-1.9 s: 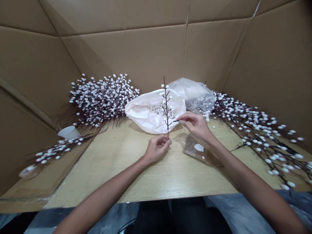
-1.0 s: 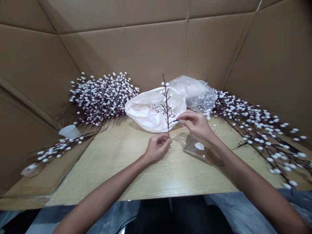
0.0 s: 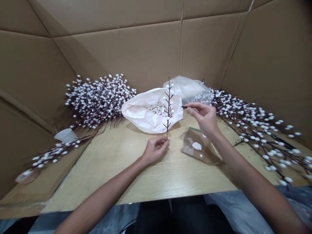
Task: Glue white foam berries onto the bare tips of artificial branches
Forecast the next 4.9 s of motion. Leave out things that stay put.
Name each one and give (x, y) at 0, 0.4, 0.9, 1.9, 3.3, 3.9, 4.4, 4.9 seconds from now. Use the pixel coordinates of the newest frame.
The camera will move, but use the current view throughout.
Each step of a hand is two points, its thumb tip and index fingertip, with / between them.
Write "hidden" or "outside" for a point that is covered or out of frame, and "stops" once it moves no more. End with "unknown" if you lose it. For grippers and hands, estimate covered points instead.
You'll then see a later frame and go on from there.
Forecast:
brown branch with white berries: (169, 107) (171, 107) (172, 107) (172, 107) (176, 107) stops
right hand: (187, 109)/(186, 107) (187, 108)/(185, 107) (186, 109)/(184, 109) (187, 108)/(185, 106) (194, 109)/(187, 108) (194, 107)/(188, 107) (193, 107)/(188, 107) (192, 106)/(188, 108)

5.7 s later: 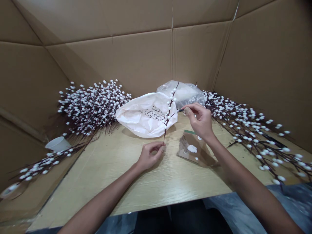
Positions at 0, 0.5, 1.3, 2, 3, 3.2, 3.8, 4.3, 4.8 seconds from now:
brown branch with white berries: (170, 110) (167, 110) (167, 110) (168, 109) (176, 114) stops
thin black glue applicator stick: (183, 110) (190, 105) (178, 112) (188, 104) (192, 101) stops
right hand: (185, 109)/(182, 110) (191, 104)/(190, 104) (180, 112)/(178, 112) (190, 103)/(188, 106) (196, 103)/(192, 102) stops

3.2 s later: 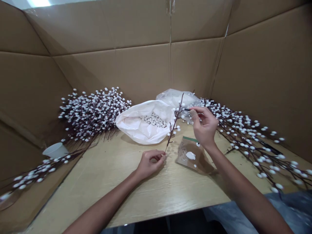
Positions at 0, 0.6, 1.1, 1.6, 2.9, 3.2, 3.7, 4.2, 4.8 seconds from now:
brown branch with white berries: (175, 122) (175, 121) (175, 121) (175, 121) (176, 122) (176, 121) (176, 122) (175, 121) (185, 128)
thin black glue applicator stick: (189, 109) (189, 109) (189, 110) (190, 110) (192, 109) (192, 109) (192, 110) (190, 111) (217, 101)
right hand: (192, 112)/(189, 110) (193, 111)/(189, 110) (193, 112)/(189, 110) (194, 112)/(191, 110) (197, 110)/(193, 109) (196, 110)/(192, 108) (196, 110)/(192, 109) (195, 111)/(191, 111) (224, 98)/(219, 98)

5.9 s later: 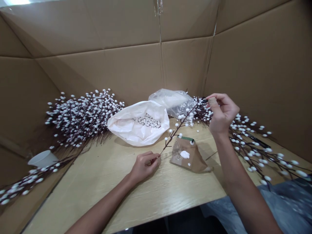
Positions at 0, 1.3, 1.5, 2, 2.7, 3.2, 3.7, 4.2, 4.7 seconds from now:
brown branch with white berries: (178, 128) (165, 125) (164, 123) (165, 124) (160, 120) (152, 122) (145, 116) (122, 34) (151, 28)
thin black glue applicator stick: (206, 100) (193, 131) (197, 148) (195, 165) (196, 168) (194, 169) (193, 169) stops
left hand: (158, 159)/(161, 158) (155, 157)/(159, 158) (156, 156)/(159, 155) (157, 156)/(160, 153) (157, 155)/(159, 152) (157, 159)/(160, 155) (154, 157)/(157, 155) (142, 133)/(141, 133) (148, 124)/(152, 122)
right hand: (210, 98)/(207, 100) (195, 132)/(194, 132) (201, 151)/(200, 150) (199, 165)/(197, 167) (201, 163)/(199, 163) (152, 144)/(152, 141) (145, 137)/(149, 141) (137, 78)/(139, 83) (158, 70)/(158, 77)

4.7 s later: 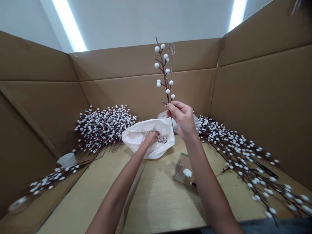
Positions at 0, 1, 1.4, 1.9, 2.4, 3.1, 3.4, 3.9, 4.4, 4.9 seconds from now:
brown branch with white berries: (165, 81) (156, 86) (154, 88) (142, 95) (135, 95) (135, 99) (134, 99) (134, 99) (135, 101) (120, 104)
white foam berry: hidden hidden (142, 119) (141, 116) (144, 117) (145, 119) (145, 119) (145, 119) (144, 119) (134, 121)
left hand: (156, 138)/(160, 136) (163, 137)/(159, 130) (141, 116)/(140, 114) (139, 114)/(141, 115) (141, 116)/(142, 114) (143, 118)/(142, 117) (144, 119)/(143, 118) (146, 120)/(145, 118) (142, 118)/(143, 115) (122, 111)/(129, 111)
right hand: (168, 104)/(168, 108) (160, 109)/(160, 113) (157, 111)/(157, 115) (151, 116)/(151, 119) (149, 118)/(151, 122) (150, 119)/(152, 123) (149, 121)/(151, 124) (147, 121)/(149, 123) (146, 119)/(149, 122) (138, 126)/(139, 127)

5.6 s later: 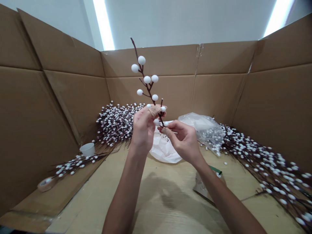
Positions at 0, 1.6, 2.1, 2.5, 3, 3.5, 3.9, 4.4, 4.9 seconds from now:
brown branch with white berries: (154, 103) (164, 105) (160, 104) (162, 106) (161, 112) (171, 125) (177, 127) (178, 129) (177, 125)
white foam berry: hidden (161, 131) (157, 135) (154, 136) (155, 135) (163, 140) (165, 143) stops
white foam berry: hidden hidden hidden hidden (177, 121) (191, 113) (194, 114) (193, 119) (190, 118)
left hand: (159, 107)/(160, 110) (171, 112)/(168, 113) (165, 114)/(164, 115) (168, 118)/(166, 117) (166, 120)/(166, 117) (179, 126)/(174, 127) (183, 131)/(178, 131) (184, 132)/(181, 135) (183, 131)/(179, 132)
right hand: (162, 130)/(163, 132) (181, 142)/(181, 145) unknown

